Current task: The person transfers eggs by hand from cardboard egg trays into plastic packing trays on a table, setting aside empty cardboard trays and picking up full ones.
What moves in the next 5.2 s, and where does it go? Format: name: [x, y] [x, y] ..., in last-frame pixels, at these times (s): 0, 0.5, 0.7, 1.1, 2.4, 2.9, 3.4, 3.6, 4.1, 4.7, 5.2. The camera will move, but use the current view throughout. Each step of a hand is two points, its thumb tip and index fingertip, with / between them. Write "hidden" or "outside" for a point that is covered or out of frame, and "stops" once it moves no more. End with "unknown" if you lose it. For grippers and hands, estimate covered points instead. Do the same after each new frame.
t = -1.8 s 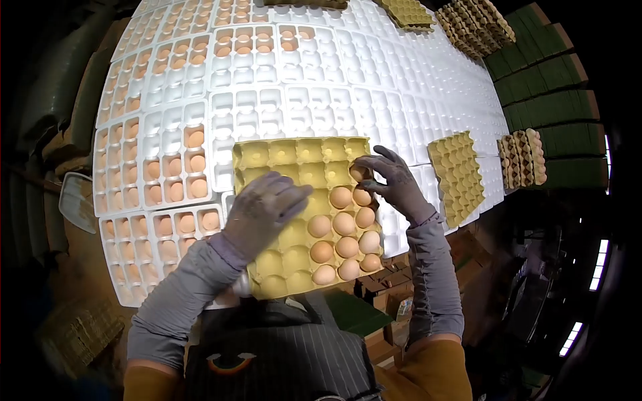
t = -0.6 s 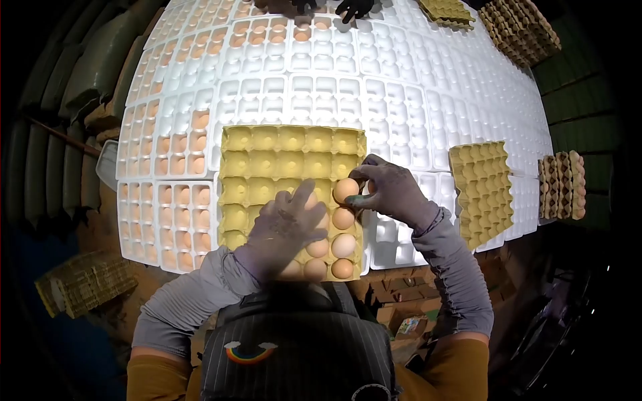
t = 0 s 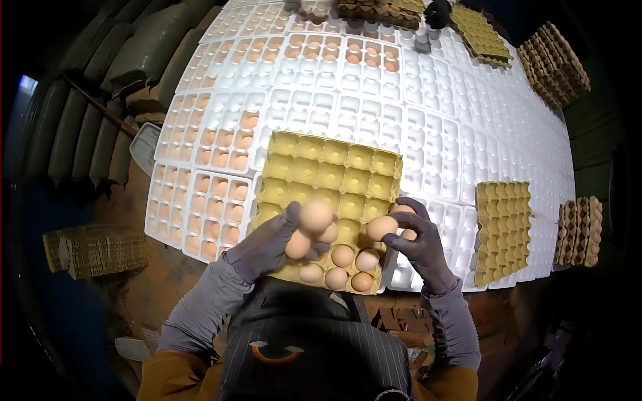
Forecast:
handful of eggs: [313, 227] [210, 181] [196, 124] [208, 101] hidden hidden hidden hidden hidden hidden hidden
handful of eggs: [393, 225] [286, 181] [232, 123] [227, 97] hidden hidden hidden hidden hidden hidden hidden
handful of eggs: hidden hidden hidden hidden [281, 240] [312, 266] [311, 279] [295, 279] [186, 151] [227, 62] hidden
handful of eggs: hidden hidden hidden hidden [344, 256] [367, 258] [364, 281] [379, 279] [244, 157] [248, 60] hidden
left hand: [298, 204]/[324, 231] [212, 183]/[214, 171] [205, 133]/[200, 118] [218, 99]/[219, 87] [273, 222]/[290, 229] [322, 280]/[327, 252] [296, 262]/[328, 273] [271, 258]/[312, 280] [186, 151]/[193, 145] [234, 67]/[236, 55] [244, 64]/[242, 51]
right hand: [385, 240]/[387, 221] [282, 180]/[284, 176] [223, 139]/[235, 121] [224, 104]/[224, 91] [342, 263]/[341, 248] [369, 269]/[376, 249] [367, 283]/[371, 272] [371, 297]/[369, 269] [241, 141]/[242, 148] [247, 64]/[247, 56] [254, 67]/[254, 54]

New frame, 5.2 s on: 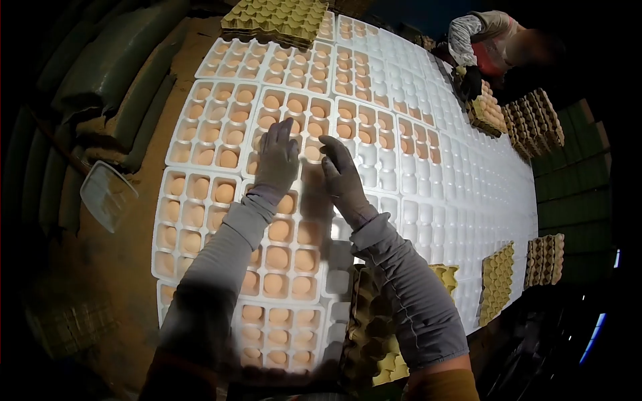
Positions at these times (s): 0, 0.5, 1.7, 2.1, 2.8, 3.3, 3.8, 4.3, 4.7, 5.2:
yellow cardboard egg tray: [391, 321] [399, 321] [229, 325] stops
tan cardboard egg tray: hidden hidden [414, 324] [452, 305] stops
handful of eggs: hidden hidden [399, 311] [399, 311] [438, 306] [436, 315] [407, 365] [342, 372] [344, 365] [345, 358]
handful of eggs: hidden hidden hidden hidden [443, 292] [465, 293] [439, 297] [373, 358] [372, 348] [373, 355]
left hand: [294, 143]/[290, 121] [360, 358]/[341, 327] [393, 353]/[376, 339] [439, 329]/[420, 319] [450, 308]/[440, 298] [451, 320]/[448, 303] [419, 371]/[414, 360] [362, 383]/[363, 370] [348, 354]/[351, 340] [434, 345]/[438, 331]
right hand: [323, 161]/[322, 139] [444, 333]/[451, 315] [463, 325]/[457, 315] [488, 303]/[485, 295] [455, 310]/[455, 294] [485, 308]/[472, 300] [448, 325]/[449, 311] [382, 372]/[383, 365] [355, 368]/[356, 358] [453, 336]/[455, 331]

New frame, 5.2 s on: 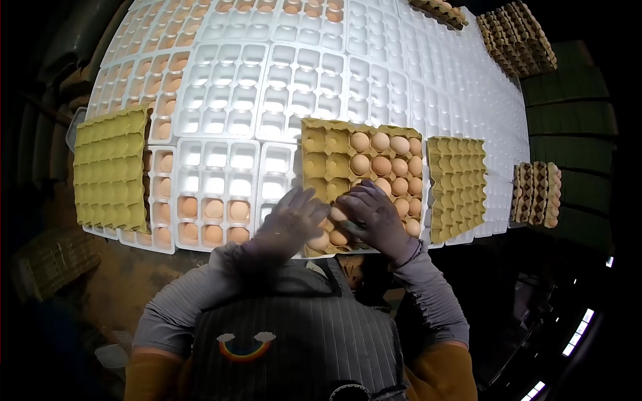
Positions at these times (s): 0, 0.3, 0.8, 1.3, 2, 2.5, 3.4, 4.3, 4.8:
handful of eggs: [313, 223] [314, 204] [344, 185] [343, 149] [183, 178] [202, 163] stops
handful of eggs: [342, 213] [340, 236] [382, 141] [424, 168] [219, 181] [235, 172] stops
handful of eggs: hidden hidden hidden hidden hidden hidden [358, 186] [354, 193] [316, 201]
handful of eggs: hidden hidden hidden hidden hidden hidden [380, 185] [405, 200] [399, 199]
left hand: [321, 231]/[325, 208] [317, 202]/[318, 199] [362, 191]/[362, 171] [346, 124]/[350, 143] [191, 174]/[189, 152] [229, 150]/[227, 120] [370, 187]/[364, 173] [377, 185]/[375, 177] [344, 225]/[323, 203]
right hand: [350, 221]/[343, 207] [346, 241]/[340, 229] [385, 153]/[385, 133] [451, 156]/[414, 151] [208, 195]/[201, 180] [248, 185]/[244, 156] [390, 190]/[389, 177] [415, 213]/[410, 201] [417, 200]/[394, 191]

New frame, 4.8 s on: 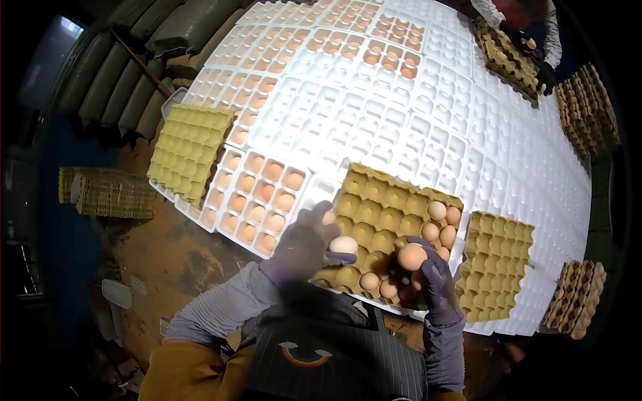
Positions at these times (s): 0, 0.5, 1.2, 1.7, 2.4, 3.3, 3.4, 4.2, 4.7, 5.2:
handful of eggs: [337, 236] [261, 122] [274, 129] [274, 129] [274, 129] [274, 129] hidden hidden hidden hidden
handful of eggs: [413, 261] [299, 137] [300, 141] [301, 144] [301, 144] [301, 144] [301, 144] hidden hidden hidden
handful of eggs: hidden hidden hidden [451, 207] [440, 231] [292, 165] [266, 131] [279, 82] hidden hidden
handful of eggs: hidden hidden hidden [457, 216] [451, 236] [369, 180] [338, 143] [304, 92] hidden hidden
handful of eggs: hidden hidden hidden hidden [415, 285] hidden hidden hidden hidden [373, 283]
handful of eggs: hidden hidden hidden hidden hidden hidden hidden hidden [417, 257] [463, 276]
left hand: [348, 263]/[338, 238] [264, 128]/[267, 112] [323, 139]/[336, 123] [451, 213]/[453, 198] [441, 237]/[452, 224] [293, 163]/[297, 168] [275, 135]/[270, 123] [288, 79]/[290, 66] [314, 112]/[320, 91] [367, 290]/[380, 276]
right hand: [421, 263]/[406, 249] [280, 145]/[283, 135] [415, 201]/[423, 182] [461, 218]/[465, 197] [453, 244]/[459, 231] [361, 191]/[366, 173] [324, 155]/[335, 138] [313, 85]/[312, 68] [352, 244]/[355, 228] [455, 277]/[461, 260]

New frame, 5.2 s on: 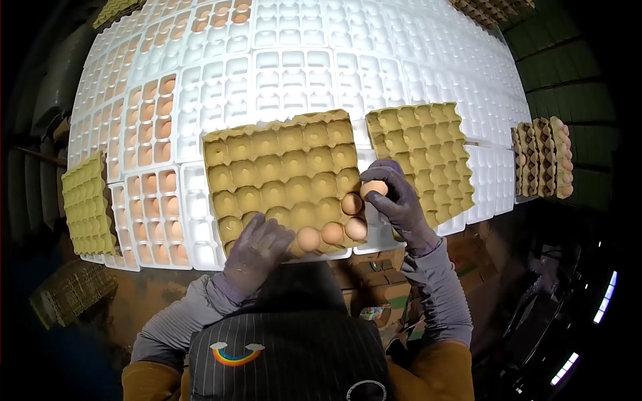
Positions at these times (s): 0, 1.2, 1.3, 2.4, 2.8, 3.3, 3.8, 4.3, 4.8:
yellow cardboard egg tray: [88, 206] [88, 206] [88, 206] [88, 206] [88, 206] [88, 206] [88, 206] [88, 206] [104, 204]
tan cardboard egg tray: [284, 185] [284, 185] [284, 185] [284, 185] [283, 189] [440, 168] [441, 170] [179, 137] [87, 205]
empty cardboard egg tray: [423, 162] [423, 162] [423, 162] [423, 162] [423, 162] [429, 170] [435, 177] [190, 140] [85, 212]
handful of eggs: [291, 241] [280, 228] [248, 222] [152, 57] hidden hidden hidden hidden hidden
handful of eggs: [371, 192] [376, 223] [341, 212] [159, 53] hidden hidden hidden hidden hidden
left hand: [285, 253]/[287, 233] [236, 205]/[298, 225] [201, 205]/[262, 217] [159, 36]/[159, 25] [195, 202]/[190, 176] [390, 199]/[375, 140] [426, 119]/[409, 104] [199, 253]/[102, 245] [97, 240]/[83, 257]
right hand: [367, 196]/[365, 174] [404, 201]/[356, 199] [364, 190]/[323, 191] [166, 34]/[165, 18] [345, 177]/[369, 163] [493, 204]/[498, 180] [444, 232]/[432, 223] [255, 249]/[246, 219] [140, 270]/[144, 231]

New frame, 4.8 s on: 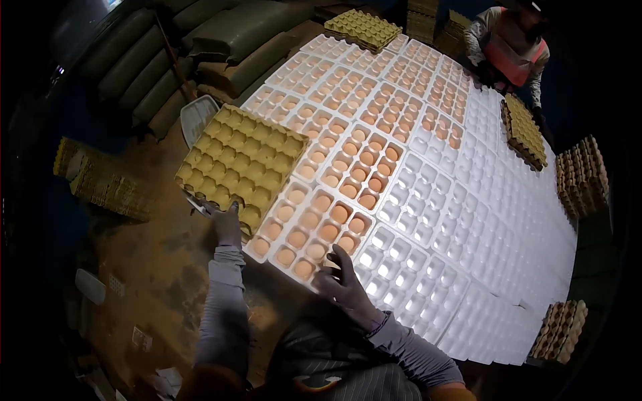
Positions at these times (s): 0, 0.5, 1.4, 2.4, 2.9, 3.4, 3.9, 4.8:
yellow cardboard egg tray: [266, 183] [294, 201] [332, 212] stops
tan cardboard egg tray: [243, 163] [298, 191] [333, 207] stops
empty cardboard egg tray: [243, 168] [294, 196] hidden [310, 201] stops
cardboard tray full of eggs: [574, 331] [574, 331] [569, 334] [531, 327] [505, 325] stops
handful of eggs: hidden hidden hidden [524, 288] [524, 288] [523, 283] [515, 298] [506, 310]
handful of eggs: hidden hidden hidden [551, 298] [551, 298] [547, 300] [526, 306] [529, 315]
left hand: [235, 202]/[200, 198] [277, 232]/[241, 224] [575, 323]/[564, 324] [537, 325]/[529, 317] [525, 304]/[531, 292] [536, 278]/[533, 277] [529, 304]/[528, 291] [513, 321]/[516, 309]
right hand: [320, 278]/[332, 248] [419, 323]/[426, 305] unknown

